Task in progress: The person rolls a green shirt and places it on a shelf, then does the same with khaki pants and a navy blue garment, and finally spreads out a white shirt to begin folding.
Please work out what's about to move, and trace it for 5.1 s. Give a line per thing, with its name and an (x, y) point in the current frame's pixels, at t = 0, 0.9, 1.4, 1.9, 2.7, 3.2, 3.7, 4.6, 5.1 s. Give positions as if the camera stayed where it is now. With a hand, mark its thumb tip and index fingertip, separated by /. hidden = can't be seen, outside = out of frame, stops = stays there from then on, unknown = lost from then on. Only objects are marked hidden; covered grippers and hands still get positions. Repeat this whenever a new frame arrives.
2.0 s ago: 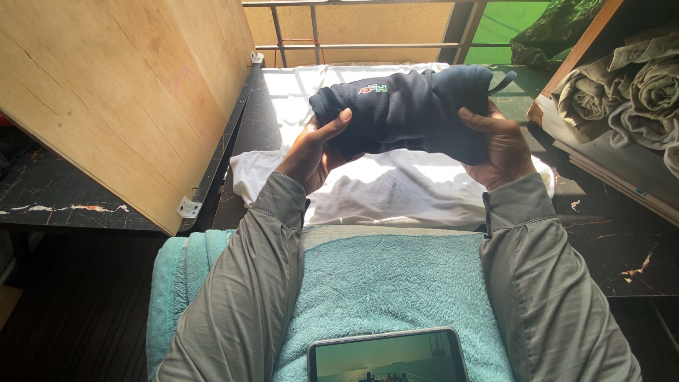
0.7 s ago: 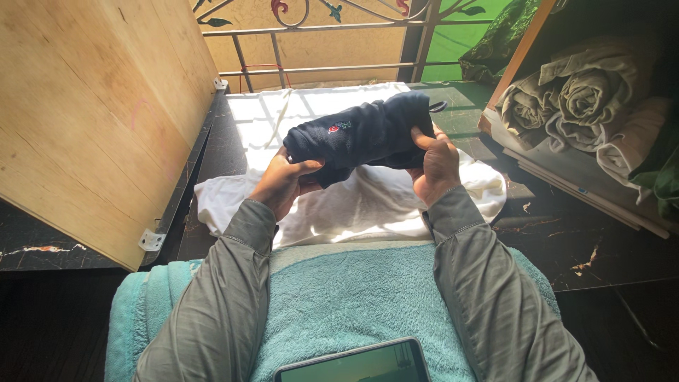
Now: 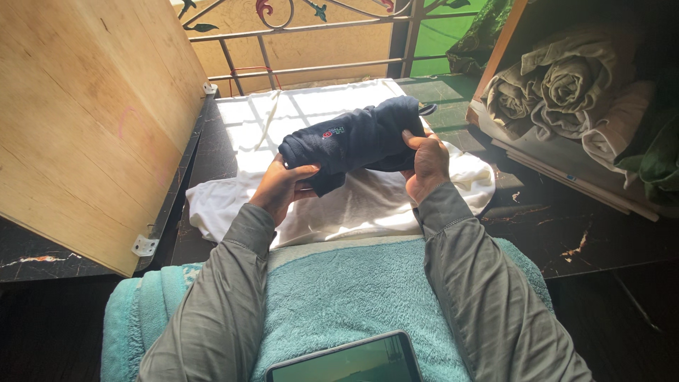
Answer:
navy blue garment: (353, 141) (386, 136) (590, 71) outside (630, 110) (597, 126) stops
white polo shirt: (339, 196) (339, 196) (339, 196) (339, 196) (339, 196) (339, 196) (317, 168) (327, 165) (334, 130)
left hand: (315, 166)/(306, 150) (342, 169)/(337, 153) (516, 132)/(509, 113) (667, 95)/(594, 71) (389, 158)/(385, 128) (285, 219)/(292, 200) (274, 250)/(266, 221) (213, 201)/(225, 183) (190, 76)/(195, 79)
right hand: (406, 132)/(411, 124) (437, 125)/(447, 111) outside outside (608, 54)/(605, 31) (402, 200)/(390, 186) (416, 213)/(407, 195) (455, 201)/(443, 189) (434, 47)/(445, 61)

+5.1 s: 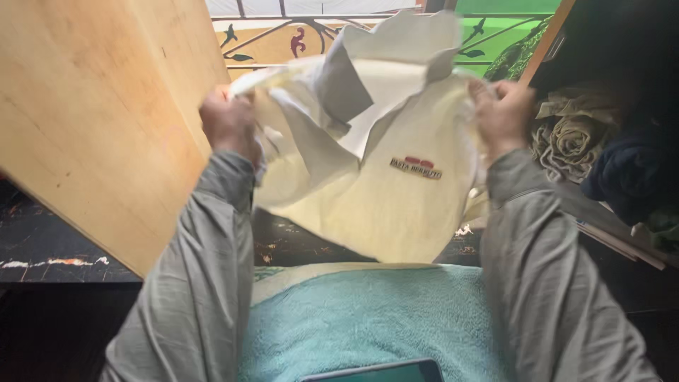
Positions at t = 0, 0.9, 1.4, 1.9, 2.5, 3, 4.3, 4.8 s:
white polo shirt: (366, 154) (368, 197) (359, 199) (365, 198) (366, 200) (368, 203) (358, 191) (390, 158)
left hand: (238, 94)/(241, 97) (333, 157)/(335, 158) (356, 167)/(362, 163) (349, 159)/(348, 150) (361, 161)/(361, 155) (373, 165)/(366, 159) (305, 140)/(320, 144) (316, 128)/(321, 120)
right hand: (467, 86)/(476, 100) (403, 144)/(397, 143) (375, 167)/(373, 149) (391, 139)/(395, 133) (377, 156)/(369, 144) (375, 166)/(367, 148) (391, 184)/(370, 182) (459, 129)/(468, 104)

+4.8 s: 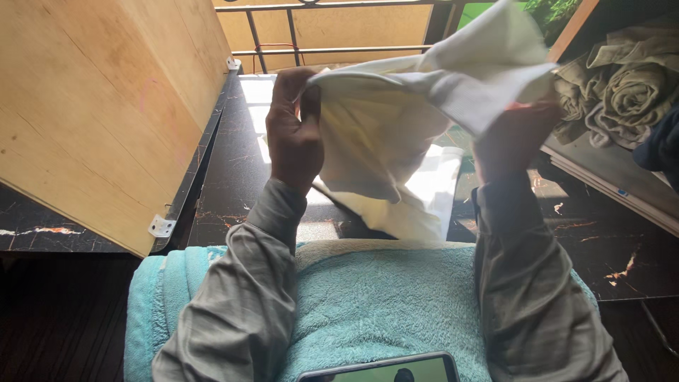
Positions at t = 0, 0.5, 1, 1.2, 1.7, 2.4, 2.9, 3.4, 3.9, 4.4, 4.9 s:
white polo shirt: (403, 127) (392, 123) (391, 69) (366, 102) (381, 132) (391, 153) (366, 142) (367, 148) (373, 142) (398, 103) (392, 118)
left hand: (312, 90)/(317, 81) (300, 97)/(300, 100) (241, 56)/(229, 37) (255, 58)/(247, 54) (304, 88)/(295, 96) (321, 157)/(302, 141) (305, 107)/(286, 81) (324, 78)/(334, 71) (320, 97)/(301, 62) (355, 123)/(346, 74) (349, 131)/(349, 99)
right hand: (488, 89)/(500, 57) (464, 64)/(467, 46) (461, 58)/(476, 41) (462, 63)/(477, 42) (464, 92)/(452, 73) (499, 70)/(475, 72) (414, 84)/(410, 79) (385, 101)/(368, 111) (398, 106)/(383, 100) (447, 91)/(432, 67) (430, 109)/(426, 76)

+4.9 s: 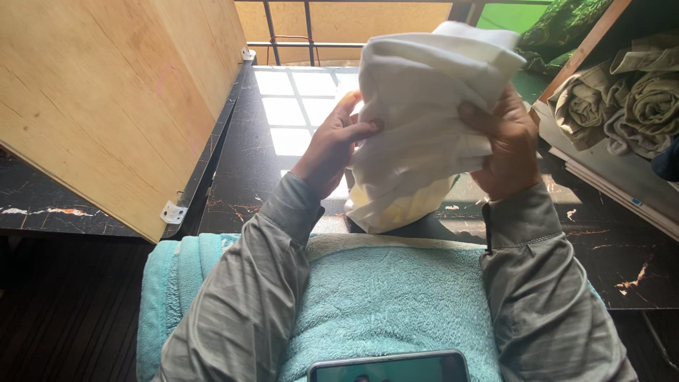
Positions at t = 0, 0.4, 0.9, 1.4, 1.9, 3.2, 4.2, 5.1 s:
white polo shirt: (424, 117) (411, 140) (407, 153) (396, 115) (414, 117) (401, 112) (419, 110) (411, 119)
left hand: (378, 127)/(379, 95) (363, 116)/(384, 123) (387, 123)/(402, 125) (381, 113)/(371, 89) (365, 123)/(379, 115) (391, 128)/(368, 68) (383, 147)/(393, 138) (377, 110)/(401, 112)
right hand: (466, 109)/(464, 75) (459, 131)/(472, 128) (446, 141)/(439, 151) (490, 102)/(423, 82) (454, 123)/(452, 68) (463, 106)/(418, 91) (441, 127)/(459, 84) (455, 110)/(449, 79)

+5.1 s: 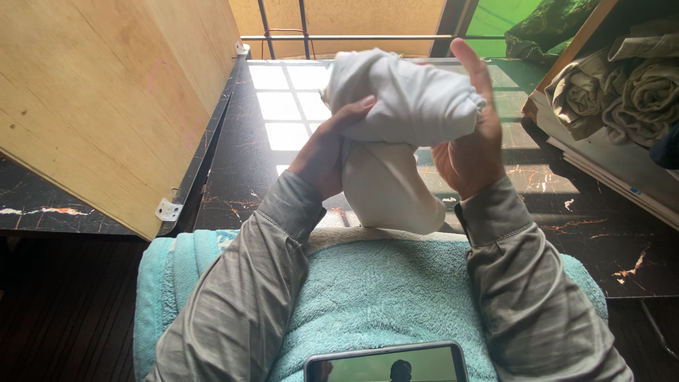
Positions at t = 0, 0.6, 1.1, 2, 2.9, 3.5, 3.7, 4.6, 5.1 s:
white polo shirt: (401, 106) (359, 76) (385, 115) (399, 101) (391, 112) (395, 117) (394, 118) (421, 105) outside
left hand: (366, 97)/(391, 100) (357, 99)/(345, 76) (349, 100)/(360, 68) (370, 118)/(350, 90) (381, 139)/(356, 113) (378, 145)/(366, 123) (379, 148)/(365, 127) (399, 135)/(372, 108) outside
right hand: (445, 96)/(439, 64) (398, 134)/(381, 102) (473, 77)/(395, 88) (428, 104)/(398, 91) (421, 124)/(414, 110) (423, 118)/(414, 116) (422, 124)/(412, 118) (446, 110)/(469, 101) outside

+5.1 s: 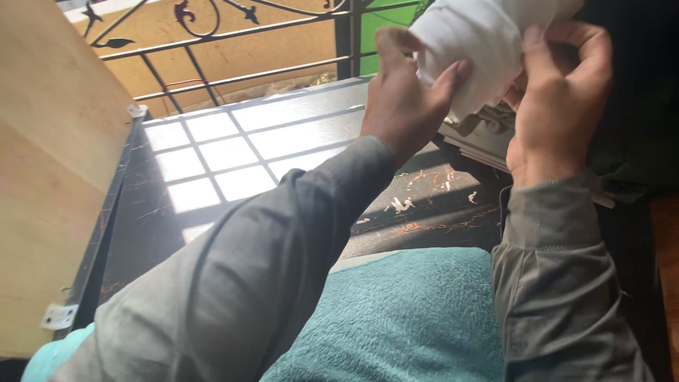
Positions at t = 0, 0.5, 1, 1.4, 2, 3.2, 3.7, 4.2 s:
white polo shirt: (483, 42) (467, 32) (489, 33) (480, 38) (476, 42) (480, 32) (285, 18) (259, 168)
left hand: (460, 68)/(407, 42) (483, 48)/(456, 23) (469, 53)/outside (454, 75)/(475, 11) (458, 94)/(471, 22) (451, 41)/(462, 5) (194, 25)/outside (208, 189)/(207, 163)
right hand: (535, 30)/(550, 28) (485, 10)/(486, 14) (505, 14)/(504, 25) (508, 7)/(499, 22) (506, 9)/(500, 28) (511, 26)/outside outside (285, 188)/(301, 115)

